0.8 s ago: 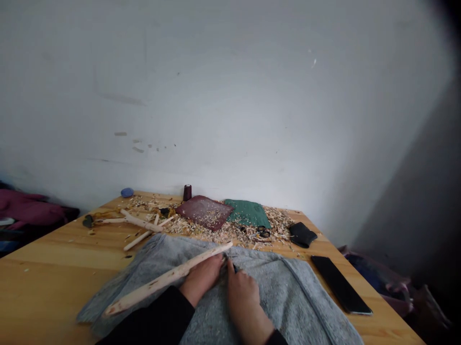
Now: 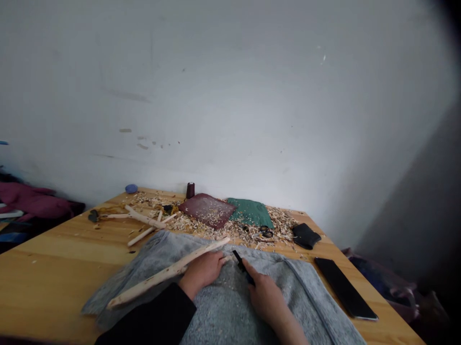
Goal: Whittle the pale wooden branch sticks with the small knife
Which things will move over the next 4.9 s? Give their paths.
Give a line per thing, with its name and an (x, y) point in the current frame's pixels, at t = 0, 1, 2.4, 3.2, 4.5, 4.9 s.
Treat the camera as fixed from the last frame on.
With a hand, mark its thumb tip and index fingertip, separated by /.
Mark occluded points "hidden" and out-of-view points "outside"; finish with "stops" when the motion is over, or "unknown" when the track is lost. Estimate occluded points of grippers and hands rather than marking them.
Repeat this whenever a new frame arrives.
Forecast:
small knife with blue and black handle: (246, 272) (233, 265) (244, 269) (236, 266) (233, 264) (233, 264)
right hand: (256, 288)/(244, 260) (244, 270)/(234, 262) (253, 284)/(241, 257) (253, 286)/(237, 261) (240, 272)/(231, 262) (245, 282)/(232, 264)

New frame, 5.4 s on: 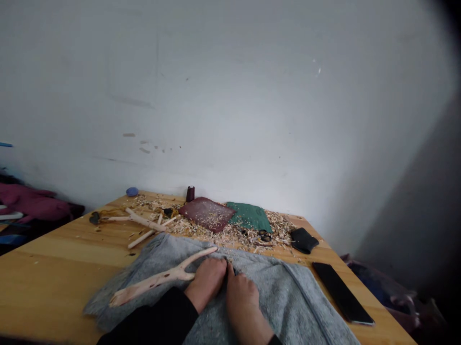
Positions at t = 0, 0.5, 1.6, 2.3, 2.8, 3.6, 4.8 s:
forked pale wooden branch: (173, 274) (171, 274) (168, 280) (169, 275) (168, 271) (171, 274) (160, 312)
small knife with blue and black handle: (232, 268) (235, 273) (241, 275) (241, 275) (240, 274) (243, 273) (239, 287)
left hand: (221, 267)/(223, 271) (219, 268)/(222, 270) (218, 262)/(219, 265) (218, 254)/(219, 250) (208, 249)/(206, 248) (181, 266)/(187, 264) (218, 283)/(214, 288)
right hand: (239, 280)/(231, 268) (246, 287)/(233, 269) (253, 293)/(240, 264) (256, 293)/(241, 264) (256, 294)/(240, 265) (256, 291)/(244, 263) (261, 329)/(238, 286)

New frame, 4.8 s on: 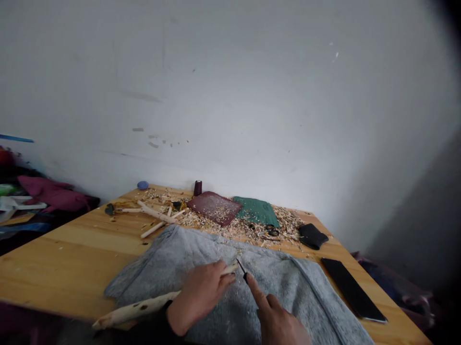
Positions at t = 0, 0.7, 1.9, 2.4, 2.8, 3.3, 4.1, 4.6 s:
small knife with blue and black handle: (247, 279) (253, 289) (252, 285) (251, 281) (254, 283) (246, 272) (249, 276) (246, 271)
left hand: (227, 274)/(223, 279) (228, 275)/(221, 285) (225, 267)/(220, 276) (227, 268)/(220, 276) (224, 264)/(219, 271) (224, 261)/(219, 268) stops
right hand: (269, 319)/(246, 278) (265, 313)/(239, 276) (266, 305)/(240, 274) (263, 299)/(239, 270) (267, 304)/(242, 273) (255, 287)/(236, 262) (260, 295)/(240, 266) (255, 285)/(236, 259)

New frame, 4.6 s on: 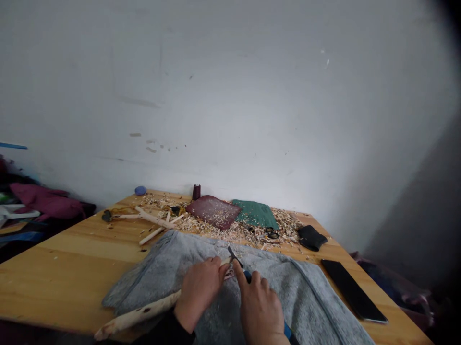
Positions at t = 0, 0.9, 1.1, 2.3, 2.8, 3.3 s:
forked pale wooden branch: (172, 300) (172, 299) (172, 300) (173, 302) (173, 301) (176, 291)
small knife with blue and black handle: (246, 274) (249, 279) (245, 274) (257, 285) (253, 284) (251, 283)
left hand: (223, 264)/(218, 270) (223, 264)/(219, 270) (222, 264)/(218, 271) (224, 265)/(220, 271) (225, 268)/(221, 271) (163, 297)/(158, 290)
right hand: (256, 289)/(236, 263) (259, 295)/(239, 267) (253, 287)/(235, 262) (274, 308)/(247, 273) (267, 307)/(241, 272) (266, 309)/(242, 271)

